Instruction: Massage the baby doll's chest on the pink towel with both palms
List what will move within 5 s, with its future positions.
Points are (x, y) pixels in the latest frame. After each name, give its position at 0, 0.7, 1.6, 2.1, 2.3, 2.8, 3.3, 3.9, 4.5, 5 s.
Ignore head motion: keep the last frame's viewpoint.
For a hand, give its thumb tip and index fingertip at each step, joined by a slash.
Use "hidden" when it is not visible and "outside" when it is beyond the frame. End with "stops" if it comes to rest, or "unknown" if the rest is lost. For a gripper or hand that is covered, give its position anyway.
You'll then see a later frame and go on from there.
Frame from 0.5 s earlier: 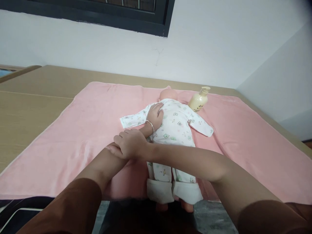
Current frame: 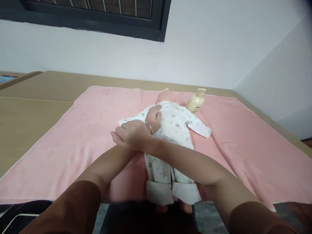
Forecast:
right hand: (107, 139)/(121, 140) (101, 148)/(119, 144) (101, 150)/(120, 145) (105, 152)/(117, 146) (102, 152)/(117, 147) (111, 137)/(121, 139) (104, 145)/(119, 145) (101, 157)/(117, 148) (103, 151)/(118, 146) (101, 158)/(113, 148)

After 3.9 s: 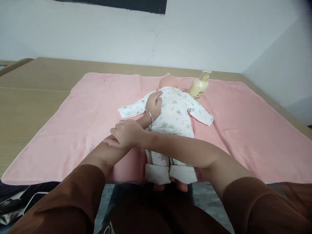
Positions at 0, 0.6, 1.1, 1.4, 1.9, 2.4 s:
left hand: (159, 98)/(164, 93) (159, 98)/(164, 93) (159, 98)/(164, 92) (161, 97)/(164, 93) (189, 72)/(195, 66) (187, 61)/(196, 62)
right hand: (100, 144)/(116, 136) (101, 138)/(117, 134) (99, 144)/(112, 136) (108, 115)/(117, 117) (222, 55)/(218, 51) (198, 69)/(194, 68)

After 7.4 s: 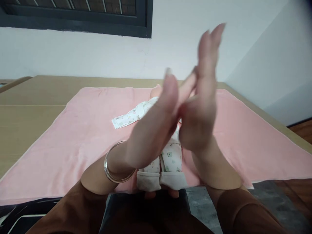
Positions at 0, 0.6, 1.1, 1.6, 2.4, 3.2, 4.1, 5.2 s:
left hand: (181, 65)/(235, 44) (149, 92)/(148, 89) (150, 106)/(154, 101) (150, 106)/(154, 101) (150, 105)/(151, 99) (156, 108)/(155, 102) stops
right hand: (199, 92)/(200, 25) (155, 105)/(151, 95) (160, 104)/(165, 101) (157, 106)/(156, 101) (156, 110)/(159, 102) (161, 103)/(163, 104) (161, 106)/(160, 103) (161, 104)/(163, 102)

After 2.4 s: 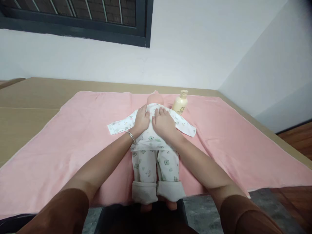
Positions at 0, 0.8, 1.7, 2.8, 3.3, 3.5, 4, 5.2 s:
left hand: (148, 111)/(149, 105) (154, 114)/(153, 108) (155, 115)/(153, 109) (156, 116)/(152, 109) (156, 114)/(153, 109) (153, 112)/(151, 108) (153, 111)/(152, 107) (152, 111)/(150, 109)
right hand: (154, 117)/(157, 109) (159, 110)/(161, 110) (159, 113)/(158, 109) stops

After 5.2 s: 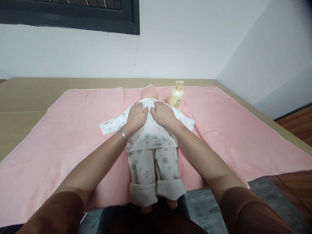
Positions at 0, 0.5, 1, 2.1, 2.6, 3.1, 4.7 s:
left hand: (146, 107)/(144, 105) (144, 109)/(143, 104) (144, 109)/(144, 104) (150, 102)/(151, 100) (161, 74)/(169, 81) (158, 76)/(169, 81) unknown
right hand: (152, 108)/(154, 106) (152, 106)/(153, 98) (152, 106)/(149, 100) (175, 85)/(174, 72) (178, 93)/(177, 79) (176, 92)/(172, 80) (152, 105)/(153, 68)

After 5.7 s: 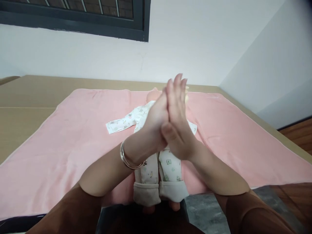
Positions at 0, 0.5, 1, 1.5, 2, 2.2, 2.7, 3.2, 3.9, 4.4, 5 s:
left hand: (161, 91)/(184, 84) (157, 87)/(168, 67) (185, 92)/(187, 66) (196, 117)/(201, 75) (153, 102)/(154, 96) (151, 102)/(156, 102) (150, 106)/(152, 104) (147, 109)/(150, 105) (152, 108)/(150, 107) (153, 110)/(152, 106) (153, 110)/(148, 108)
right hand: (163, 124)/(172, 73) (168, 144)/(163, 85) (190, 145)/(185, 85) (219, 127)/(194, 68) (154, 101)/(148, 103) (154, 105)/(150, 103) (155, 107)/(153, 104) (154, 112)/(151, 106) (158, 110)/(159, 109) (156, 110)/(157, 107) (156, 111)/(158, 110)

